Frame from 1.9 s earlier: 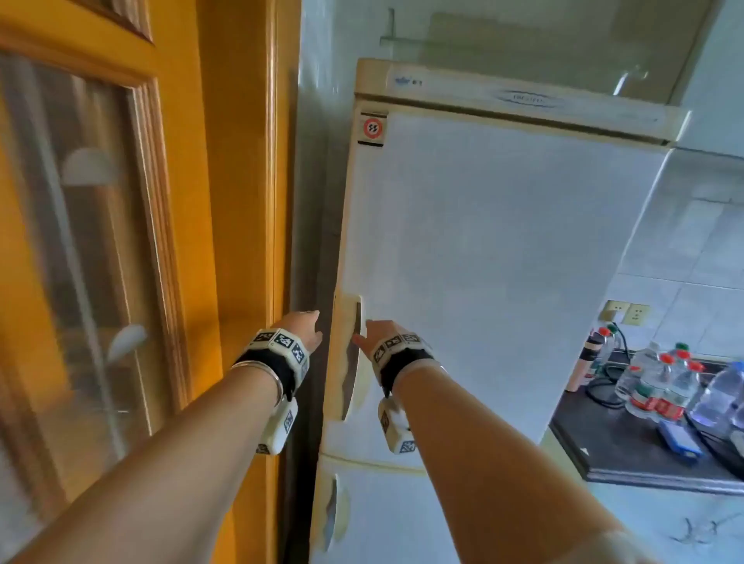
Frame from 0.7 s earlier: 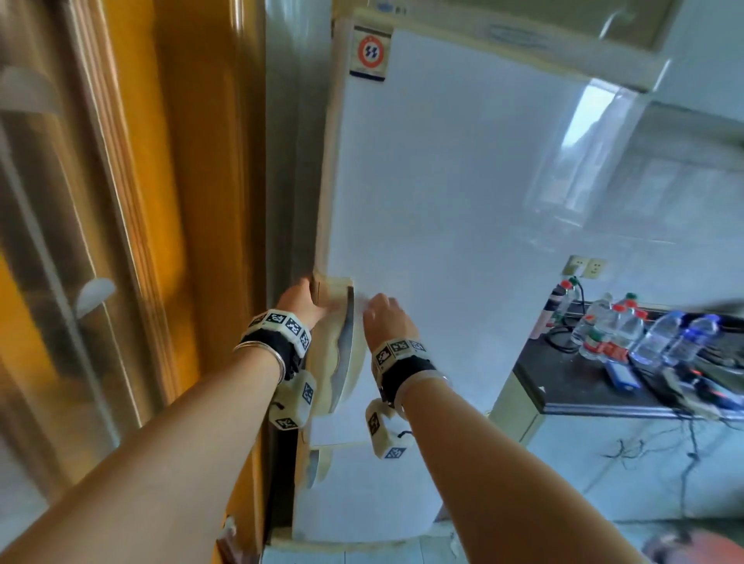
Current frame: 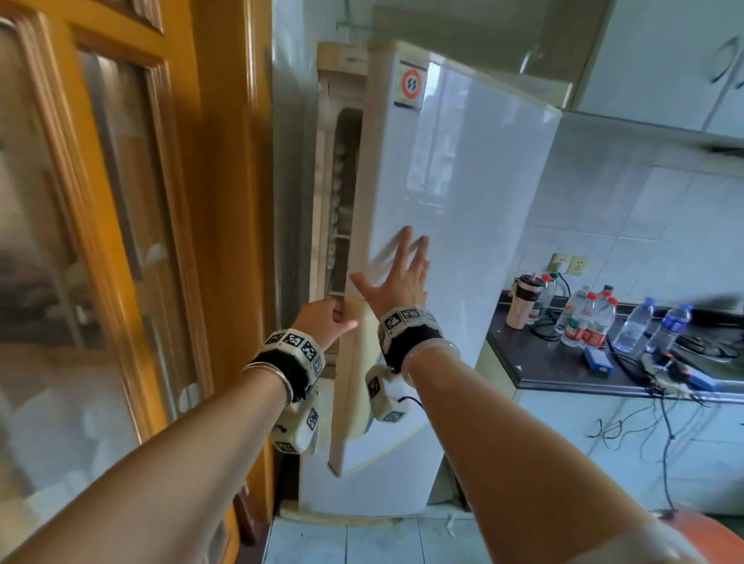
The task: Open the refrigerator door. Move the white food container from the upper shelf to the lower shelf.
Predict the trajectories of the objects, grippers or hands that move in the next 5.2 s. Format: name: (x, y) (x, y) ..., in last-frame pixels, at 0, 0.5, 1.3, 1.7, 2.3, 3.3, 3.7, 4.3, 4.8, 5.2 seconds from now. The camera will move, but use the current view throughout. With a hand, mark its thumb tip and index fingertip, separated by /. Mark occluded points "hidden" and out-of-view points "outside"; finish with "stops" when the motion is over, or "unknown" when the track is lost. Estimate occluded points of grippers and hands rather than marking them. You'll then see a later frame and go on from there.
white refrigerator door: (442, 262) (511, 297) (613, 318) (634, 324) (601, 285) stops
large white food container: hidden (371, 220) (371, 220) (371, 220) (371, 220) (371, 220) (372, 218) (381, 212) (387, 222) (387, 224)
left hand: (358, 319)/(348, 312) (420, 361)/(418, 358) (482, 412)/(475, 396) (492, 405)/(488, 391) (398, 333)/(398, 319) (375, 220)/(369, 211) (366, 211)/(356, 210) (371, 215)/(372, 212) (373, 217)/(362, 209) (369, 221)/(359, 215)
right hand: (352, 277)/(409, 228) (479, 344)/(542, 286) outside outside (477, 340)/(476, 326) (407, 225)/(408, 224) (392, 213)/(397, 216) (409, 219)/(411, 213) (407, 217)/(412, 217) (408, 223)/(407, 225)

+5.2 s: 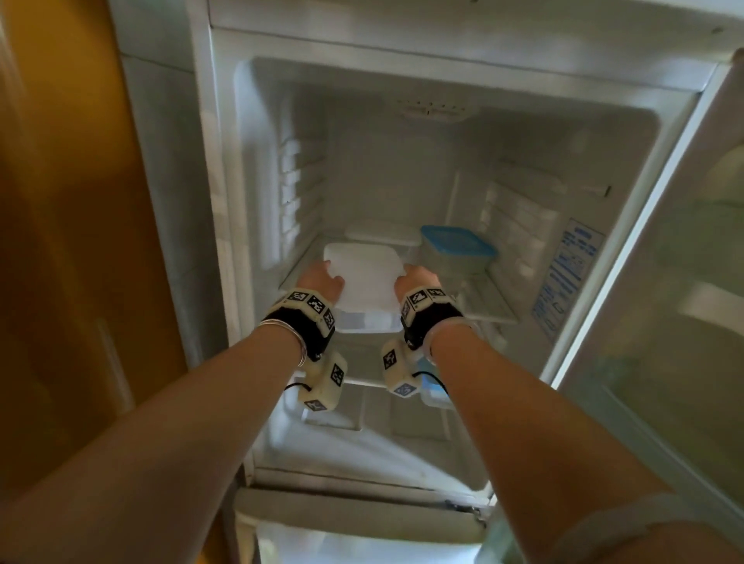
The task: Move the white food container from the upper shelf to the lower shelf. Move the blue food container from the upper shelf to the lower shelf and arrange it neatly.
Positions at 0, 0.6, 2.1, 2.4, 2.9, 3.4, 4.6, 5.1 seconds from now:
large white food container: (364, 285) (353, 351) (340, 341) (331, 342) stops
small white food container with orange label: (382, 234) (382, 234) (382, 234) (382, 234) (382, 234) (382, 234) (394, 241) (383, 250)
left hand: (336, 275)/(324, 259) (315, 340)/(314, 311) (318, 333)/(320, 321) (314, 336)/(314, 324) (321, 331)/(322, 317) (350, 283)/(355, 282) (381, 238)/(380, 236) (371, 237)/(364, 233)
right hand: (406, 280)/(405, 278) (399, 351)/(401, 350) (357, 340)/(369, 326) (346, 341)/(360, 326) (355, 337)/(368, 329) (379, 295)/(391, 311) (406, 233)/(405, 234) (394, 238)/(405, 237)

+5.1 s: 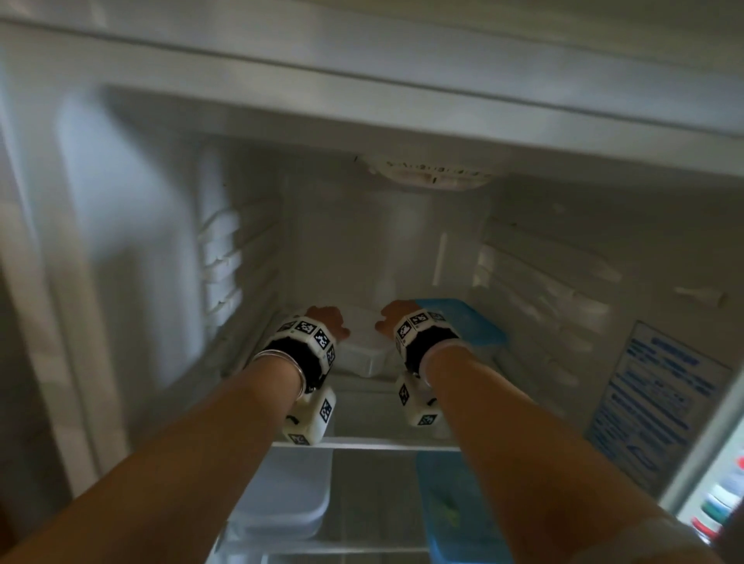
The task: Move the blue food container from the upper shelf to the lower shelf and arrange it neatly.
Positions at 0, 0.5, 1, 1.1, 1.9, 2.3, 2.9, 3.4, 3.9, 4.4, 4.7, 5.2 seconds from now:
small white food container with orange label: (360, 340) (364, 343) (368, 367) (368, 370) (357, 384) (355, 387) (341, 384) (335, 402) (303, 494) outside outside (302, 492)
blue-lidded food container: (465, 326) (448, 322) (435, 325) (433, 326) (443, 356) (457, 365) (460, 376) stops
left hand: (344, 327)/(334, 318) (340, 333)/(355, 320) (366, 354)/(372, 346) (392, 366)/(386, 349) (355, 410)/(379, 391) (324, 406)/(349, 399) (317, 383)/(314, 370) (309, 395)/(303, 384) (250, 489)/(259, 462) outside outside (267, 495)/(273, 469)
right hand: (374, 324)/(387, 318) (431, 349)/(439, 333) (427, 353)/(433, 337) (428, 355)/(430, 335) (454, 382)/(434, 364) (421, 389)/(422, 361) (377, 388)/(390, 371) (384, 379)/(388, 365) (364, 477)/(376, 429) outside/(362, 563) outside/(358, 535) (341, 487)/(352, 450)

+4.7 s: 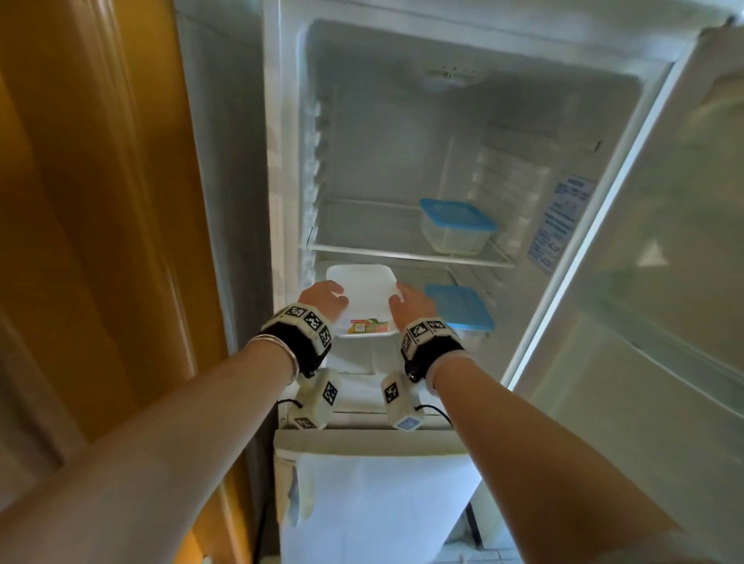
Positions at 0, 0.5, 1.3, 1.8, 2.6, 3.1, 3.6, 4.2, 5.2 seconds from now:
small white food container with orange label: (364, 300) (362, 280) (352, 276) stops
blue-lidded food container: (457, 226) (457, 226) (457, 226) (457, 226) (457, 226) (454, 223) (448, 223) (434, 258) (405, 312)
left hand: (340, 296)/(342, 291) (341, 280)/(340, 274) (335, 271)/(330, 268) (341, 272)/(337, 262) (420, 225)/(412, 230) (441, 212)/(424, 219) (431, 215)/(421, 223) (408, 247)/(398, 258) (380, 306)/(371, 310)
right hand: (394, 294)/(398, 282) (383, 279)/(387, 267) (358, 276)/(372, 263) (364, 278)/(376, 266) (477, 222)/(477, 234) (486, 220)/(490, 223) (481, 232)/(483, 233) (482, 256)/(481, 256) (448, 312)/(445, 317)

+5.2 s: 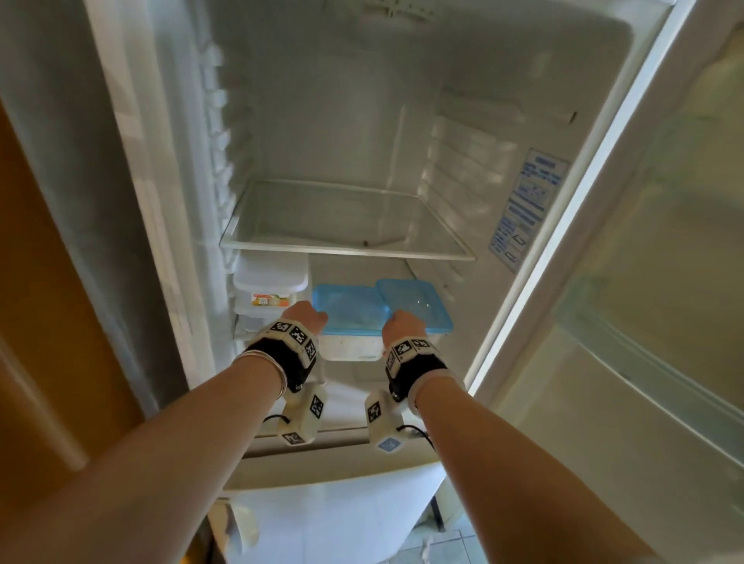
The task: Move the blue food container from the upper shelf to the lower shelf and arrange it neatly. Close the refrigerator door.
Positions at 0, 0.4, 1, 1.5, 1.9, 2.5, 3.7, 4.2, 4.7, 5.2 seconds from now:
blue-lidded food container: (351, 319) (345, 312) (344, 305) (343, 295) stops
blue-lidded food container: (416, 306) (416, 306) (416, 306) (416, 306) (416, 306) (414, 297) (406, 288) (406, 298) stops
left hand: (319, 315)/(310, 317) (318, 307)/(310, 313) (332, 316)/(326, 306) (326, 310)/(329, 300) (324, 306)/(328, 295) (392, 317)/(394, 303) (395, 302)/(395, 296) (356, 329)/(360, 323) (360, 446)/(360, 417) outside
right hand: (401, 319)/(398, 322) (370, 308)/(383, 305) (349, 328)/(365, 304) (351, 316)/(362, 296) (351, 311)/(361, 294) (417, 317)/(414, 305) (405, 307)/(411, 296) (408, 355)/(413, 349) (439, 467)/(445, 461) outside

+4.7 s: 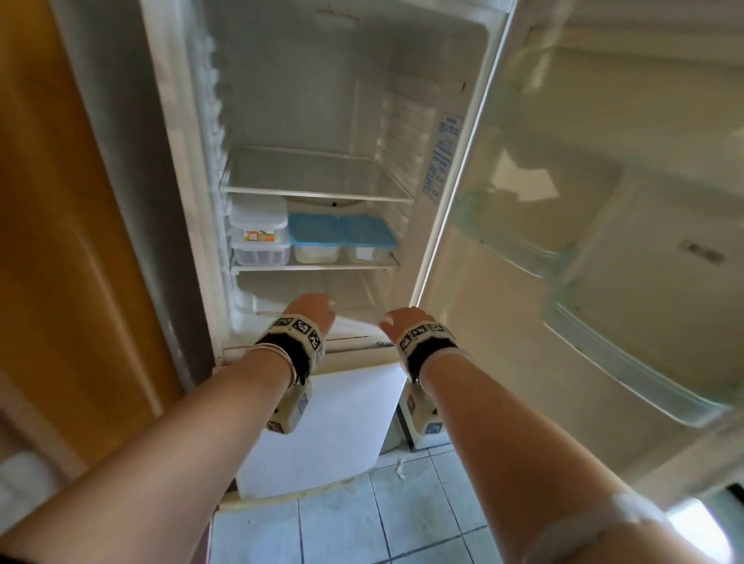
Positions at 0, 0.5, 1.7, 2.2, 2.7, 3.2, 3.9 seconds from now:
white refrigerator door: (593, 250) (593, 250) (536, 245) (508, 259) (390, 235) (352, 202) (350, 176)
left hand: (329, 306)/(329, 296) (375, 403)/(367, 384) (469, 442)/(468, 426) (424, 447)/(420, 420) (283, 489)/(290, 441) (234, 354)/(207, 337) (217, 230)/(187, 190)
right hand: (383, 322)/(389, 325) (441, 420)/(439, 403) outside (690, 458)/(743, 428) (383, 473)/(469, 372) (259, 343)/(266, 275) (288, 245)/(278, 210)

